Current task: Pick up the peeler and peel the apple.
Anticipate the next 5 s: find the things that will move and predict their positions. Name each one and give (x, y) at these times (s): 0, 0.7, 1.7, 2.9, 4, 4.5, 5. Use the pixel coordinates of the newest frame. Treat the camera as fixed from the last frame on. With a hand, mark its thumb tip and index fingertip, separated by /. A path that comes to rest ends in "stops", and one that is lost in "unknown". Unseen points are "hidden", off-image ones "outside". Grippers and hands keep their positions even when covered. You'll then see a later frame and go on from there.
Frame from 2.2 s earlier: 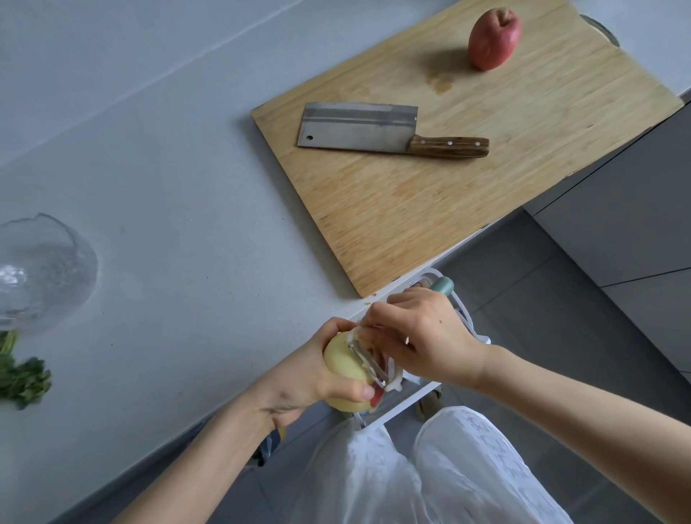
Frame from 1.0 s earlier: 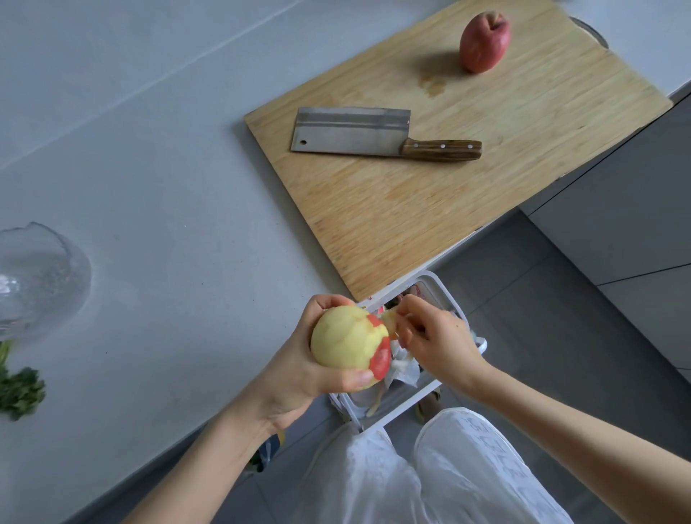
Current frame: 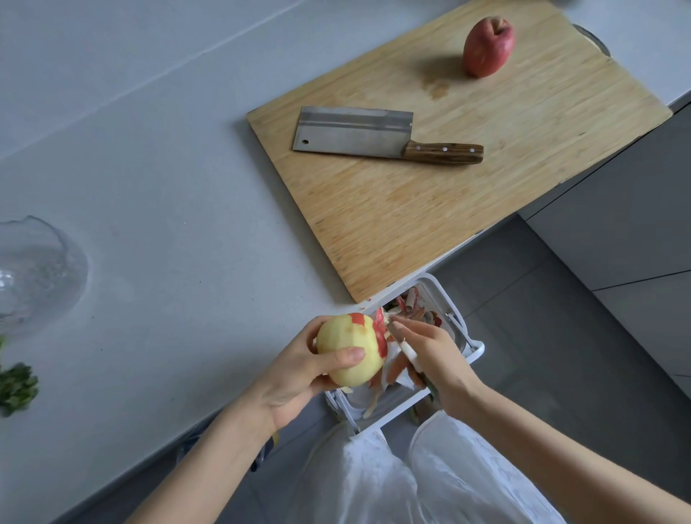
peeled yellow apple: (351, 348) (342, 351) (353, 375) (347, 339) (353, 385) (350, 362) (353, 349)
white peeler with green handle: (413, 359) (411, 349) (403, 339) (409, 331) (405, 329) (430, 332) (444, 341)
left hand: (365, 364)/(359, 326) (361, 367)/(349, 328) (380, 400)/(377, 356) (370, 384)/(348, 307) (367, 374)/(383, 369) (359, 365)/(365, 336) (368, 377)/(363, 323)
right hand: (392, 321)/(377, 321) (394, 333)/(386, 331) (347, 329)/(384, 331) (388, 314)/(395, 339) (363, 329)/(369, 322) (397, 323)/(405, 326) (400, 328)/(400, 290)

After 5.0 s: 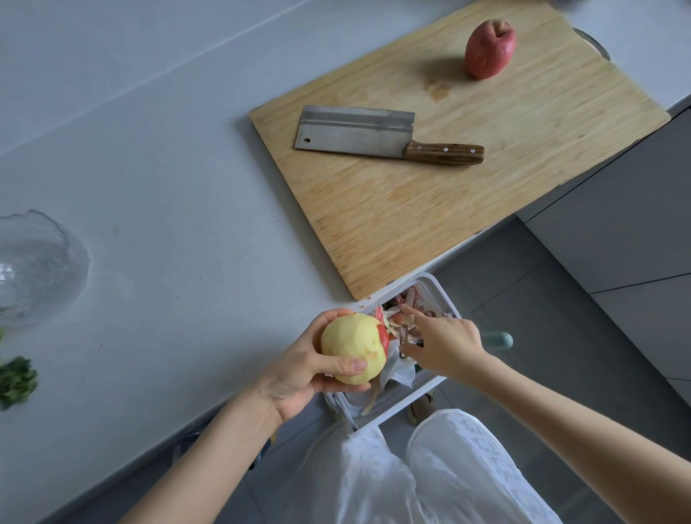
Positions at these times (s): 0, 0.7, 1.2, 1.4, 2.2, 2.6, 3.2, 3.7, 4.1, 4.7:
peeled yellow apple: (353, 346) (351, 335) (359, 343) (367, 347) (353, 341) (355, 348) (362, 356) (358, 353) (336, 336) (362, 336)
white peeler with green handle: (443, 339) (407, 356) (415, 321) (403, 316) (427, 323) (405, 314) (397, 333) (396, 336) (403, 332) (405, 359)
left hand: (367, 373)/(363, 320) (377, 381)/(354, 305) (388, 379)/(368, 311) (387, 378)/(375, 317) (373, 387)/(360, 311) (380, 385)/(359, 312) (383, 389)/(359, 325) (388, 387)/(351, 330) (356, 367)/(325, 313) (388, 347)/(358, 294)
right hand: (399, 326)/(399, 289) (385, 314)/(386, 336) (377, 303)/(380, 300) (356, 313)/(367, 311) (402, 304)/(404, 310) (373, 292)/(379, 297) (384, 302)/(389, 313) (383, 307)/(394, 324) (400, 319)/(401, 328) (388, 319)/(387, 334)

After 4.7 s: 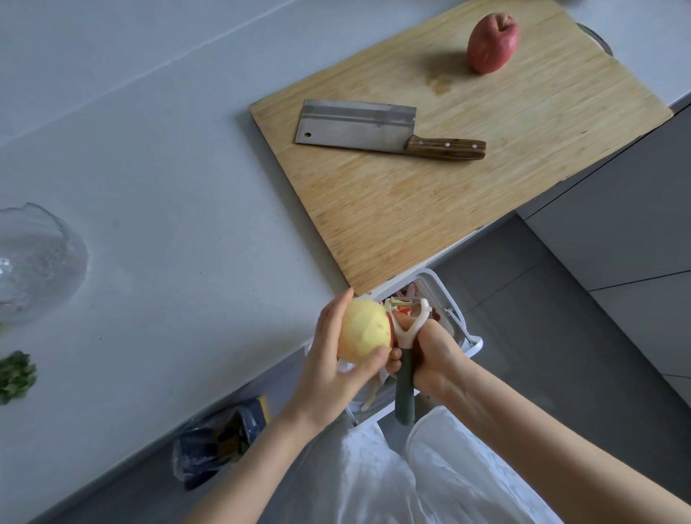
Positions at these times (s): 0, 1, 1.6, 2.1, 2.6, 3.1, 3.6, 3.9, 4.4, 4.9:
peeled yellow apple: (363, 331) (331, 346) (338, 341) (341, 337) (344, 342) (337, 350) (339, 370) (340, 351) (339, 349) (343, 356)
white peeler with green handle: (406, 354) (390, 323) (415, 318) (407, 312) (405, 310) (397, 310) (414, 307) (402, 335) (413, 314) (390, 318)
left hand: (389, 342)/(359, 289) (337, 324)/(350, 327) (336, 334)/(350, 315) (351, 324)/(370, 314) (349, 330)/(374, 329) (352, 311)/(389, 342) (351, 320)/(389, 372) (345, 323)/(379, 336) (346, 350)/(358, 326) (348, 344)/(361, 332)
right hand: (389, 314)/(388, 329) (370, 295)/(373, 300) (400, 301)/(390, 305) (384, 292)/(380, 296) (389, 292)/(381, 295) (372, 283)/(370, 293) (384, 290)/(388, 297) (387, 316)/(379, 330) (392, 299)/(376, 290) (351, 301)/(345, 299)

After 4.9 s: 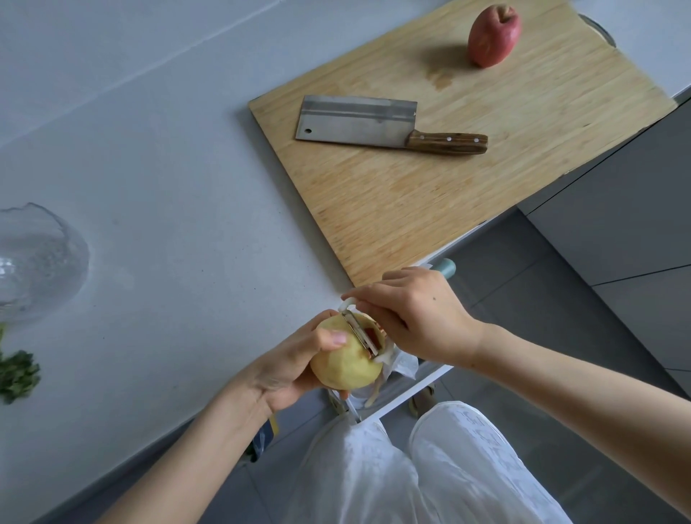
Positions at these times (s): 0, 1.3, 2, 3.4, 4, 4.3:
peeled yellow apple: (347, 352) (351, 215) stops
red apple: (494, 36) (494, 36) (494, 36) (406, 191) (349, 322) (348, 333)
white peeler with green handle: (393, 313) (420, 243) (473, 174) (433, 328) (412, 310) (411, 320)
left hand: (351, 340)/(364, 328) (370, 247)/(350, 187) (412, 105)/(400, 75) (419, 186)/(427, 175) (362, 371)/(364, 299) (368, 369)/(369, 303)
right hand: (354, 297)/(347, 295) (412, 221)/(405, 237) (469, 151)/(456, 167) (411, 325)/(401, 330) (396, 287)/(401, 300) (381, 294)/(382, 298)

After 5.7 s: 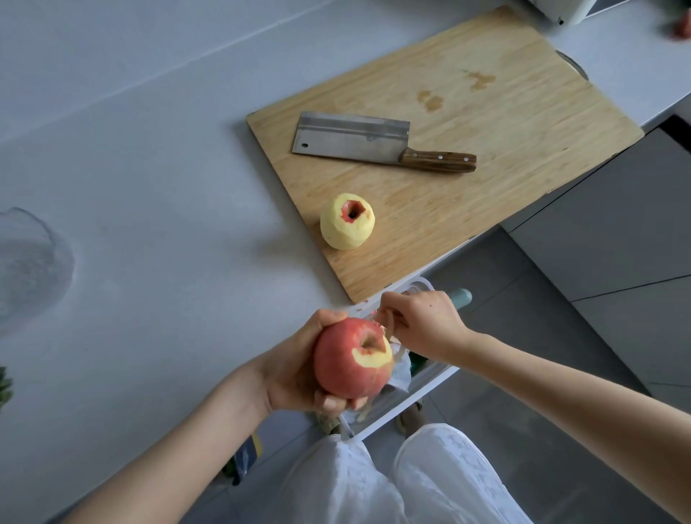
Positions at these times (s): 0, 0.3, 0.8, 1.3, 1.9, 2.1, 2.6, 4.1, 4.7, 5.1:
red apple: (353, 358) (354, 355) (355, 374) (351, 360) (349, 332) (346, 335) (353, 356) (342, 340) (350, 359) (351, 344)
white peeler with green handle: (419, 319) (416, 375) (389, 327) (412, 310) (426, 356) (424, 346) (394, 311) (388, 344) (413, 325) (418, 368)
left hand: (364, 320)/(399, 363) (366, 340)/(384, 348) (376, 346)/(375, 377) (366, 318)/(376, 363) (352, 305)/(372, 319) (345, 300)/(366, 321) (357, 309)/(377, 347) (350, 325)/(363, 326) (365, 350)/(376, 350) (362, 335)/(376, 329)
right hand: (384, 302)/(392, 313) (388, 348)/(391, 361) (339, 330)/(347, 324) (372, 303)/(379, 311) (393, 335)/(394, 352) (392, 312)/(388, 333) (354, 290)/(371, 302) (384, 319)/(381, 328) (383, 317)/(388, 326) (388, 342)/(384, 364)

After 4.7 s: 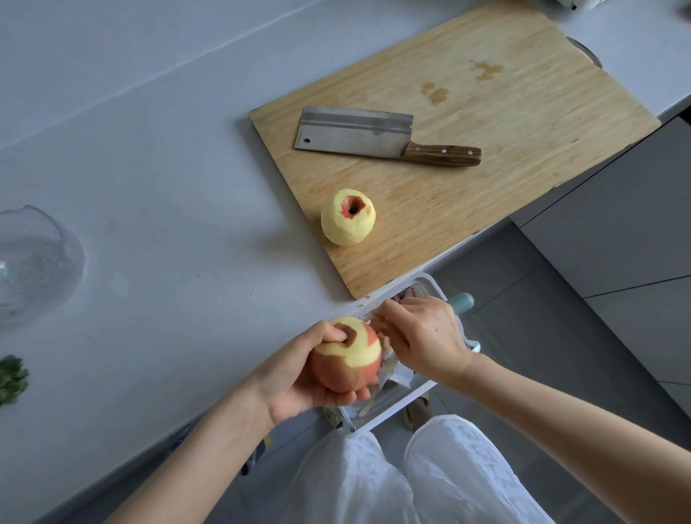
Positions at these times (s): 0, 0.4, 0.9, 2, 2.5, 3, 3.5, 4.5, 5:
red apple: (347, 354) (348, 340) (337, 336) (344, 340) (346, 342) (340, 341) (341, 340) (336, 344) (342, 354)
white peeler with green handle: (412, 321) (419, 365) (418, 374) (385, 329) (420, 329) (397, 334) (415, 323) (423, 354) (388, 329)
left hand: (361, 346)/(374, 346) (358, 331)/(373, 325) (348, 318)/(345, 328) (353, 311)/(365, 329) (352, 329)/(385, 338) (353, 320)/(362, 330) (341, 324)/(366, 323) (343, 324)/(357, 349) (349, 328)/(369, 358)
right hand: (383, 313)/(388, 322) (389, 338)/(384, 360) (393, 352)/(386, 362) (356, 308)/(361, 320) (380, 311)/(381, 324) (363, 313)/(384, 330) (382, 308)/(395, 323) (403, 328)/(378, 336) (359, 310)/(378, 326)

